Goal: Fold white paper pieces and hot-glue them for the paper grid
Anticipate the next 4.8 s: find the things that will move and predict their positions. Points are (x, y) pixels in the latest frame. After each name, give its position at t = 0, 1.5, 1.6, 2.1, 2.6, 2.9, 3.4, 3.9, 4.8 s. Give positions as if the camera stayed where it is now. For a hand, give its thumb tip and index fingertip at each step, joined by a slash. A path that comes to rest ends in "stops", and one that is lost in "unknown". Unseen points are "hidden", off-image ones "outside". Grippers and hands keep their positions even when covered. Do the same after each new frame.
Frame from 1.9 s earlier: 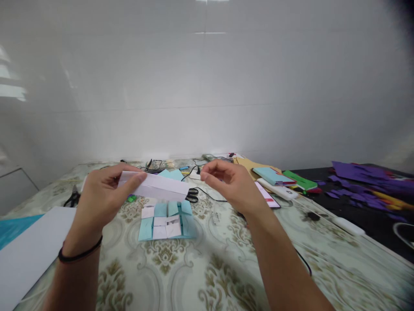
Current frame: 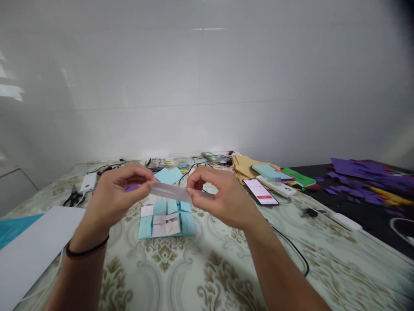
folded white paper piece: (170, 192) (175, 259) (176, 257) (177, 257) (177, 261) (177, 263) (177, 253) (177, 253) (178, 269)
right hand: (191, 191)/(191, 195) (179, 252)/(177, 247) (179, 252)/(179, 241) (182, 248)/(182, 254) (180, 250)/(181, 256) (180, 250)/(182, 258) (179, 246)/(182, 256) (175, 256)/(181, 269) (176, 260)/(181, 264)

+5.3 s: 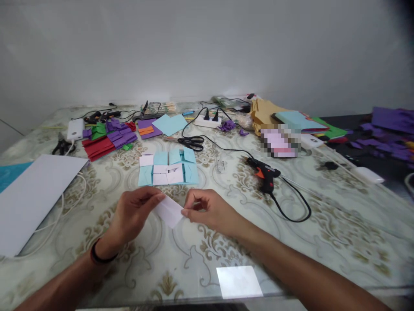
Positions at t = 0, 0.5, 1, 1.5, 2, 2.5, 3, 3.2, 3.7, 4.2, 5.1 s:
folded white paper piece: (169, 211) (173, 207) (179, 210) (177, 199) (177, 201) (175, 199) (168, 193) (167, 205) (168, 208) (169, 213) (166, 205)
left hand: (164, 195)/(164, 202) (169, 197)/(165, 200) (177, 212)/(171, 223) (174, 201)/(178, 209) (178, 206)/(181, 211) (167, 194)/(178, 200) (168, 194)/(174, 185) (170, 195)/(173, 191) (170, 199)/(172, 194) (173, 205)/(173, 211) (176, 209)/(174, 212)
right hand: (177, 216)/(189, 214) (181, 202)/(185, 203) (179, 205)/(185, 211) (180, 199)/(191, 209) (177, 207)/(185, 217) (185, 193)/(189, 206) (181, 207)/(173, 189) (178, 215)/(168, 207) (174, 225)/(162, 220) (175, 241)/(168, 236) (175, 209)/(186, 204)

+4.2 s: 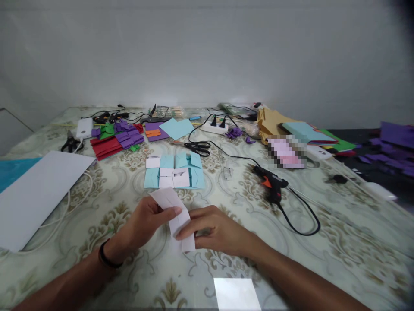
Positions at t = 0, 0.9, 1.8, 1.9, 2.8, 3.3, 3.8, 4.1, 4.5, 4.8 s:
folded white paper piece: (177, 217) (174, 208) (174, 205) (173, 207) (174, 217) (177, 211) (177, 232) (173, 223) (172, 224) (177, 231)
left hand: (181, 208)/(180, 215) (184, 213)/(181, 216) (184, 215)/(185, 213) (184, 215)/(184, 217) (188, 218)/(185, 231) (182, 210)/(181, 204) (186, 223)/(183, 233) (182, 213)/(180, 223) (182, 213)/(179, 223) (184, 219)/(173, 234)
right hand: (183, 245)/(175, 240) (183, 213)/(194, 208) (188, 201)/(192, 213) (187, 203)/(193, 215) (187, 206)/(190, 211) (188, 205)/(193, 210) (185, 225)/(193, 228) (185, 210)/(198, 223) (185, 209)/(191, 218) (184, 214)/(192, 223)

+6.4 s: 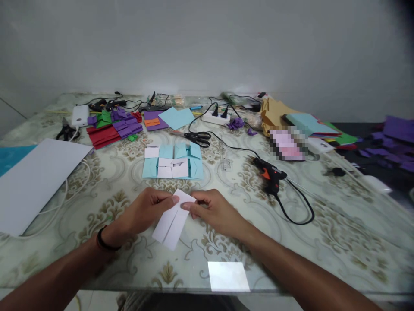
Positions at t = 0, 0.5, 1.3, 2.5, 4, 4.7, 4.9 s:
folded white paper piece: (173, 220) (173, 222) (168, 218) (181, 216) (178, 207) (182, 211) (181, 212)
left hand: (178, 198)/(170, 217) (181, 200)/(173, 213) (171, 191)/(166, 202) (178, 199)/(173, 207) (180, 204)/(176, 209) (183, 209)/(179, 216) (181, 208)/(178, 216)
right hand: (180, 205)/(194, 218) (181, 201)/(191, 217) (191, 200)/(193, 199) (187, 194)/(188, 199) (181, 232)/(180, 231) (178, 215)/(182, 199) (177, 216)/(182, 202)

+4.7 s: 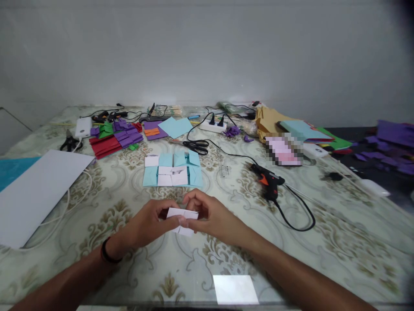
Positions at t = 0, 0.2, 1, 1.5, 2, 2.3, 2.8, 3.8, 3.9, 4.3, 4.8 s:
folded white paper piece: (182, 219) (182, 221) (178, 217) (177, 216) (177, 218) (174, 215) (170, 217) (176, 213) stops
left hand: (184, 217)/(180, 224) (182, 217)/(179, 224) (180, 209)/(175, 224) (178, 207)/(174, 221) (175, 204)/(171, 223) (179, 210)/(183, 211) (180, 214)/(180, 218) (177, 205)/(176, 213) (178, 205)/(176, 214) (179, 207)/(178, 214) (176, 205)/(179, 210)
right hand: (178, 224)/(182, 207) (178, 224)/(182, 210) (183, 209)/(191, 217) (184, 209)/(188, 208) (185, 210)/(189, 201) (182, 217)/(187, 211) (176, 221)/(183, 223) (182, 206)/(190, 209) (182, 207)/(191, 210) (183, 209)/(194, 215) (187, 204)/(191, 207)

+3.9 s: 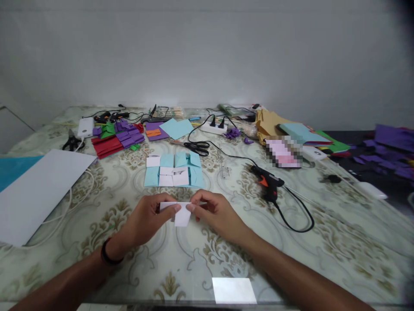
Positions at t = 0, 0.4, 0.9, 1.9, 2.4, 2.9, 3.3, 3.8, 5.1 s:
folded white paper piece: (177, 213) (178, 214) (178, 211) (176, 210) (175, 209) (180, 208) (179, 208) (180, 212) (183, 220)
left hand: (179, 205)/(177, 213) (180, 207)/(180, 214) (178, 204)/(180, 210) (178, 203)/(178, 211) (178, 202)/(178, 209) (179, 203)/(172, 214) (179, 203)/(175, 213) (182, 208)/(180, 220) (184, 216)/(176, 227)
right hand: (184, 206)/(192, 210) (185, 208)/(195, 215) (189, 203)/(192, 207) (185, 209)/(195, 223) (184, 210)/(189, 227) (184, 205)/(191, 220) (183, 210)/(190, 219) (184, 210)/(192, 216) (190, 206)/(198, 224)

